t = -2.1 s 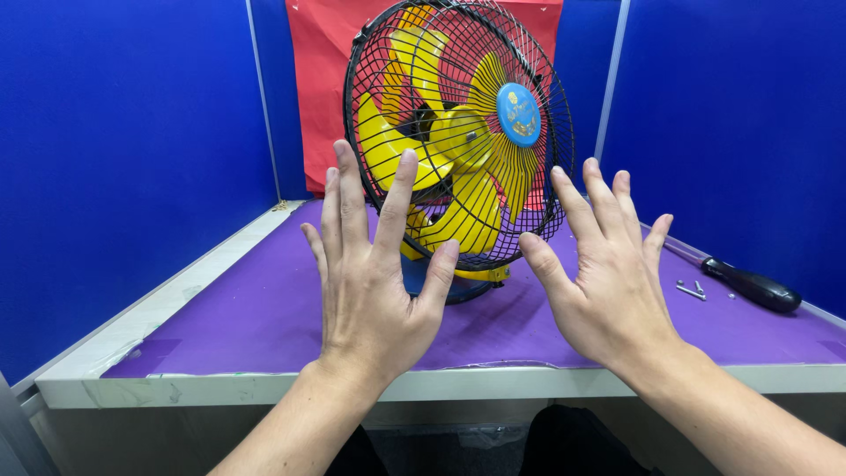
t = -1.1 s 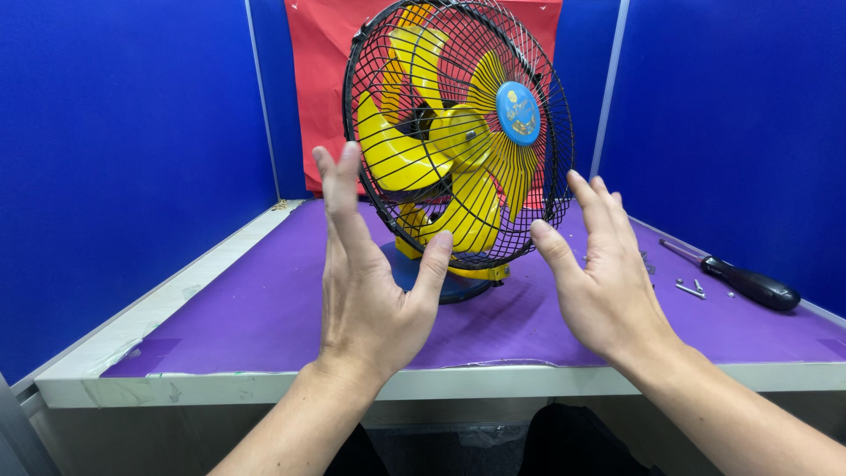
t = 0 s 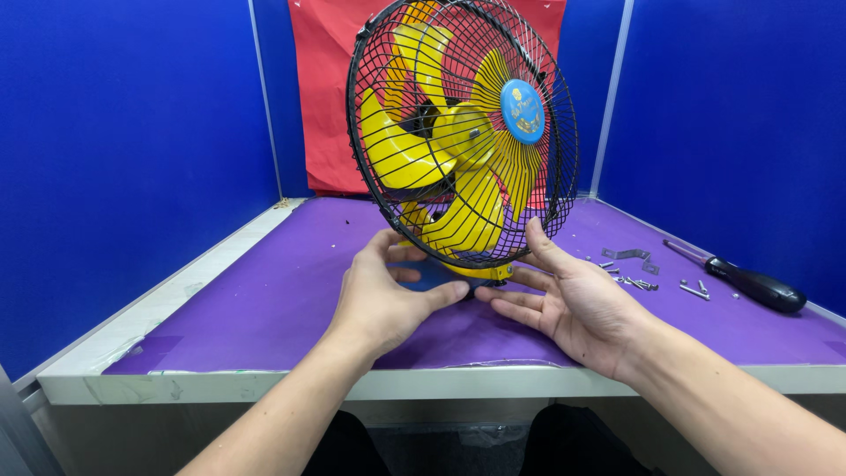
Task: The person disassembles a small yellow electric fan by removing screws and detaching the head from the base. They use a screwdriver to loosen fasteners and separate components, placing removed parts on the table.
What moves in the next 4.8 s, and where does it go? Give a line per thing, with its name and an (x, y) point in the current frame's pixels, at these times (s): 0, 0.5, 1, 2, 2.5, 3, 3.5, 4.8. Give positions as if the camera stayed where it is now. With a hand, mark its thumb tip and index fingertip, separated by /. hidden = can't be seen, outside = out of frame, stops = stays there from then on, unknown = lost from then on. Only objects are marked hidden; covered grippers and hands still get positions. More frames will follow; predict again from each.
black-handled screwdriver: (735, 276) (735, 276) (728, 268) (725, 277) (705, 256) (610, 282) (576, 297) (583, 307)
left hand: (462, 290)/(414, 239) (439, 266)/(411, 240) (433, 263)/(406, 242) (432, 266)/(405, 241) (433, 266)/(405, 241) (430, 262)/(401, 235) (435, 267)/(428, 245) (507, 287)/(481, 278)
right hand: (536, 217)/(494, 245) (635, 261)/(641, 253) (723, 276)/(726, 257) (713, 286)/(721, 267) (702, 265)/(713, 244) (620, 288)/(624, 286) (579, 306)/(588, 304) (598, 306)/(593, 322)

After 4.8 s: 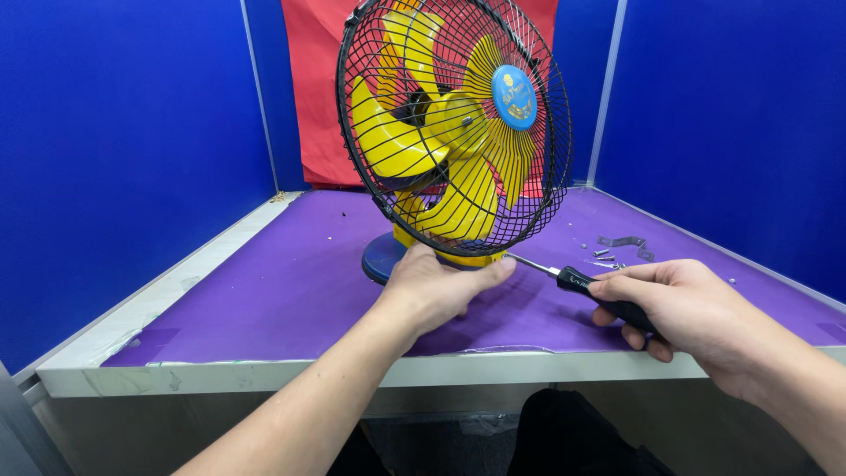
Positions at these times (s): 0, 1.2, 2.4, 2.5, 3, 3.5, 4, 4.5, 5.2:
yellow desk fan with black wire cage: (449, 131) (426, 124) (424, 127) stops
black-handled screwdriver: (586, 286) (586, 281) (588, 257) (588, 256) (573, 236) (565, 235) stops
small yellow plastic clamp piece: (498, 257) (471, 240) (466, 241) (464, 240) stops
left hand: (508, 270)/(481, 262) (482, 249)/(468, 241) (479, 264)/(466, 243) (476, 269)/(464, 244) (478, 271)/(459, 244) (474, 260)/(456, 237) (476, 253)/(459, 240) (475, 251)/(462, 243) (474, 256)/(461, 246)
right hand: (600, 287)/(595, 304) (600, 296)/(597, 288) (604, 239)/(604, 264) (598, 237)/(604, 265) (587, 250)/(586, 241) (580, 229)/(577, 238) (581, 249)/(571, 229) (584, 230)/(590, 256) (581, 256)/(572, 237)

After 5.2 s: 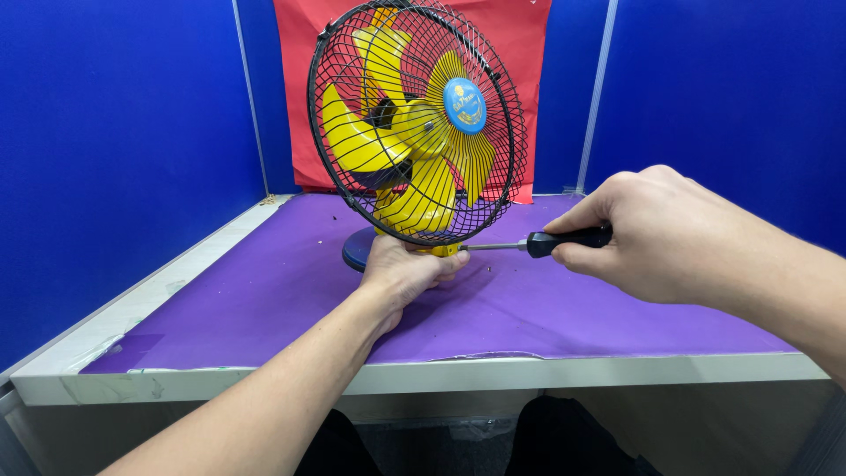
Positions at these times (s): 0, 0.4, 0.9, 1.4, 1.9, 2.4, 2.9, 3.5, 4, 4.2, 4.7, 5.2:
right hand: (569, 259)/(561, 241) (573, 230)/(569, 248) (570, 255)/(556, 239) (577, 230)/(577, 249) (572, 256)/(556, 241) (571, 237)/(570, 247) (575, 259)/(558, 246) (578, 233)/(574, 248) (573, 258)/(552, 237) (552, 260)/(541, 230) (568, 239)/(565, 254) (571, 266)/(550, 231)

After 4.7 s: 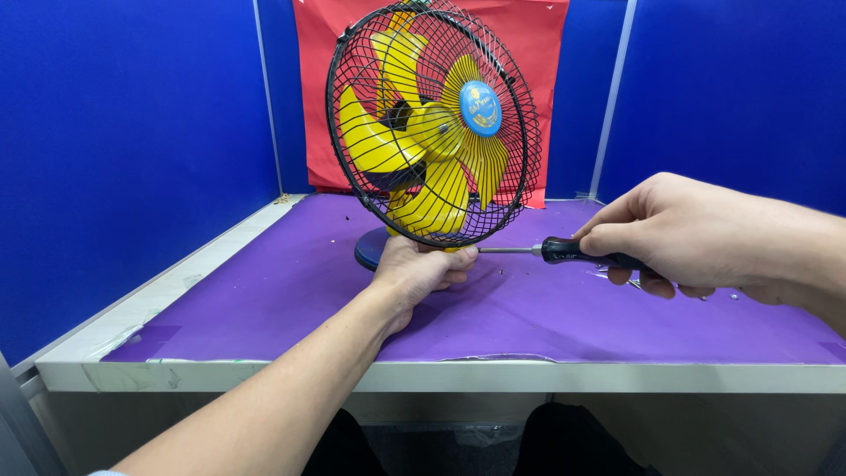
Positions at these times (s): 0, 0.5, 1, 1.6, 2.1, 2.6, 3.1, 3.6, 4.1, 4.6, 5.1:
right hand: (581, 246)/(577, 261) (583, 273)/(562, 238) (583, 242)/(578, 258) (588, 267)/(579, 236) (591, 258)/(582, 248) (588, 257)/(592, 249) (588, 267)/(581, 263) (594, 254)/(589, 262) (582, 261)/(592, 259) (583, 270)/(579, 268) (592, 250)/(608, 271)

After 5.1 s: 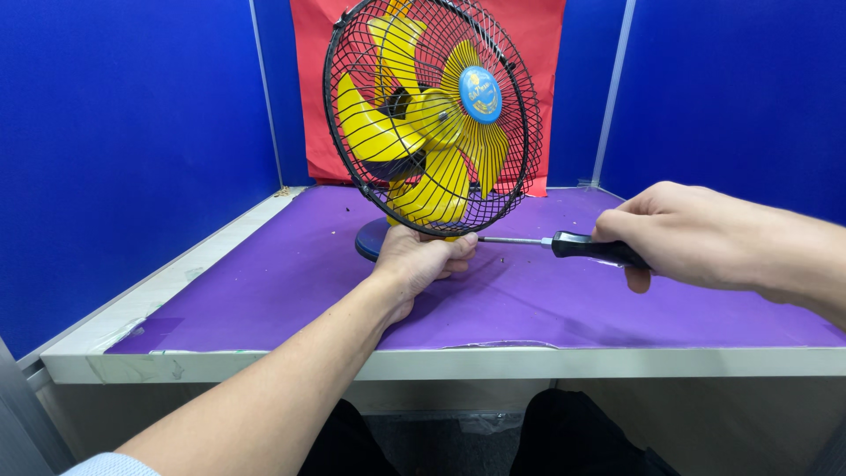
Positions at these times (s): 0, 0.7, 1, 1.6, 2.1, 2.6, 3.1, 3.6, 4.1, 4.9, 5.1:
black-handled screwdriver: (580, 246) (576, 237) (579, 236) (583, 252) (615, 279) (585, 267) (585, 265) (589, 267) stops
right hand: (595, 237)/(611, 257) (603, 255)/(589, 235) (598, 260)/(587, 225) (605, 271)/(612, 260) (632, 290)/(640, 300) (576, 282)/(595, 261) (567, 278)/(589, 245) (486, 243)/(495, 238) (481, 247)/(485, 235) stops

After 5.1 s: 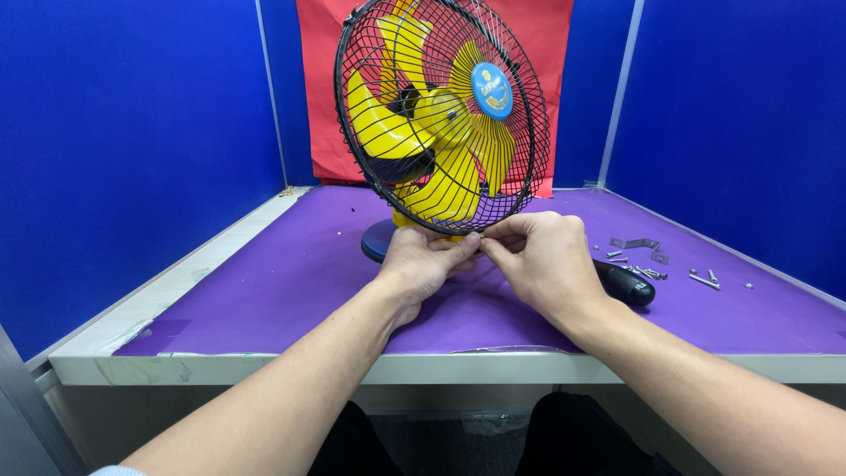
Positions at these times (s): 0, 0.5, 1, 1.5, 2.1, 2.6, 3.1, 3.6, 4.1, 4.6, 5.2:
small yellow plastic clamp piece: hidden hidden hidden (486, 244) hidden hidden (516, 279) stops
left hand: (476, 240)/(473, 235) (476, 241)/(475, 239) (478, 240)/(480, 240) (475, 237)/(479, 241) (475, 247)/(477, 246) (483, 256)/(478, 252) (469, 288)/(455, 285) (512, 277)/(508, 275) (514, 285)/(511, 275) (518, 286)/(518, 275) (518, 287)/(514, 281)
right hand: (486, 242)/(489, 232) (486, 240)/(488, 234) (477, 253)/(488, 239) (482, 248)/(497, 239) (523, 229)/(528, 235) (512, 242)/(519, 248) (516, 292)/(522, 281) (518, 292)/(518, 279) (531, 281)/(521, 276) (535, 279)/(531, 275) (531, 285)/(531, 277)

